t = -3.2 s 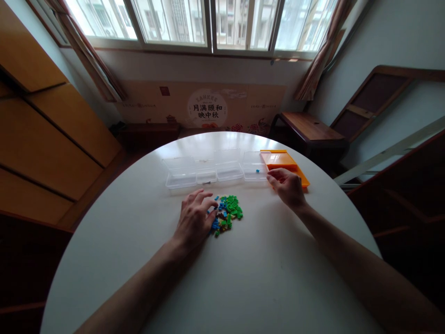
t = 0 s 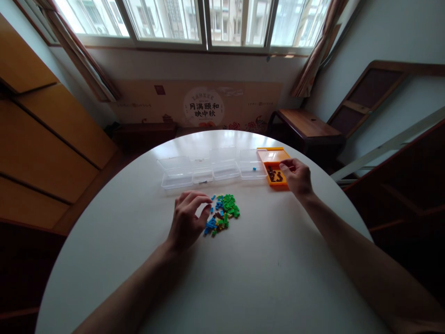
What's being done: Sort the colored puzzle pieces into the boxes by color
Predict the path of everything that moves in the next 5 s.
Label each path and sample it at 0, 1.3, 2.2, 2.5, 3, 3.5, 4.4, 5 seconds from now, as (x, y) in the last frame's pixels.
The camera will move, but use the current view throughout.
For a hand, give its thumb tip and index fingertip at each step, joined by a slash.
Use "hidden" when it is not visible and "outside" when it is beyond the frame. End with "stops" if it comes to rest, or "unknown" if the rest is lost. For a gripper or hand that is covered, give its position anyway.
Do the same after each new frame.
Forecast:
small brown puzzle piece: hidden hidden hidden hidden hidden (210, 212) (224, 210) (234, 195)
left hand: (208, 205)/(212, 205) (212, 208)/(214, 210) (204, 210)/(208, 209) (201, 210)/(207, 209) (206, 215)/(211, 215) (210, 212)/(211, 214) (220, 213)/(223, 214) (221, 215)/(218, 210)
right hand: (281, 163)/(280, 165) (235, 197)/(233, 197) (265, 171)/(265, 170) (271, 169)/(271, 167) (264, 173)/(262, 172) (259, 176)/(257, 175) (227, 214)/(219, 216) (237, 199)/(233, 198)

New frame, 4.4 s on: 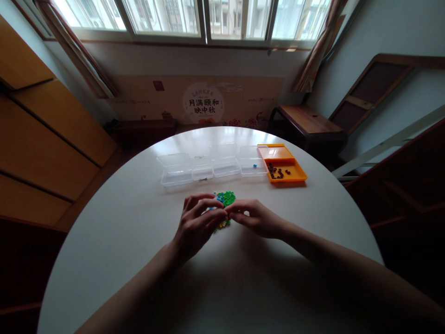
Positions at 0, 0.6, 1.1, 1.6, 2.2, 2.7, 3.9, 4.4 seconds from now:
small brown puzzle piece: (227, 212) (238, 196) hidden hidden hidden hidden hidden hidden
small brown puzzle piece: hidden hidden hidden hidden (226, 213) (271, 168) hidden hidden
small brown puzzle piece: hidden hidden hidden hidden hidden hidden (223, 213) (263, 171)
left hand: (223, 216)/(226, 216) (224, 217)/(220, 212) (208, 212)/(212, 211) (211, 214)/(214, 216) (221, 216)/(225, 215) (215, 218)/(219, 220) (219, 214)/(223, 215) (204, 207)/(210, 206)
right hand: (230, 216)/(222, 219) (241, 199)/(237, 199) (276, 173)/(274, 170) (263, 177)/(262, 175) (229, 218)/(227, 219) (272, 169)/(270, 169) (225, 217)/(223, 219) (264, 174)/(262, 172)

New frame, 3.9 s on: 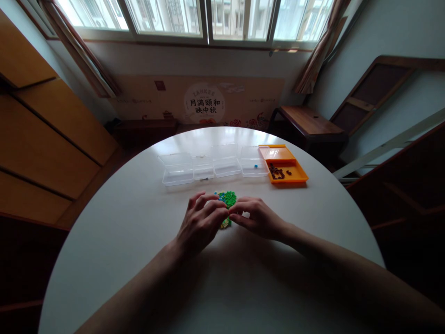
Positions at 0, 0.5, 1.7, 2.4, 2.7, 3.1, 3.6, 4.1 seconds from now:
small brown puzzle piece: (229, 213) (266, 174) hidden hidden hidden hidden hidden hidden
small blue puzzle piece: hidden hidden (230, 214) (257, 174) (253, 174) stops
left hand: (225, 215)/(228, 216) (210, 208)/(216, 207) (228, 216)/(230, 217) (210, 208)/(215, 205) (214, 211)/(220, 201) (214, 212)/(219, 208) (208, 211)/(213, 212) (204, 214)/(208, 215)
right hand: (231, 217)/(228, 219) (267, 177)/(265, 175) (232, 217)/(229, 217) (262, 179)/(259, 176) (242, 205)/(235, 200) (235, 213)/(229, 212) (233, 212)/(229, 212) (218, 205)/(214, 205)

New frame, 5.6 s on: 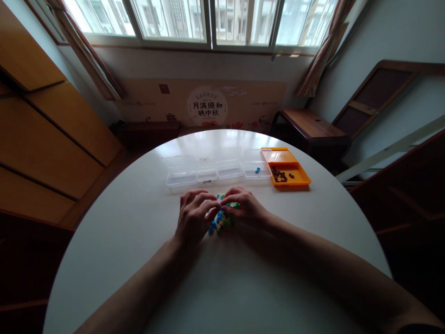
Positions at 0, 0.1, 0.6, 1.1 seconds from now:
small blue puzzle piece: (220, 204) (222, 205) (258, 166) hidden
left hand: (219, 206)/(219, 207) (220, 206)/(219, 204) (217, 210)/(218, 207) (215, 215)/(222, 212)
right hand: (222, 209)/(218, 208) (223, 208)/(220, 206) (260, 168)/(257, 165) (255, 174)/(252, 172)

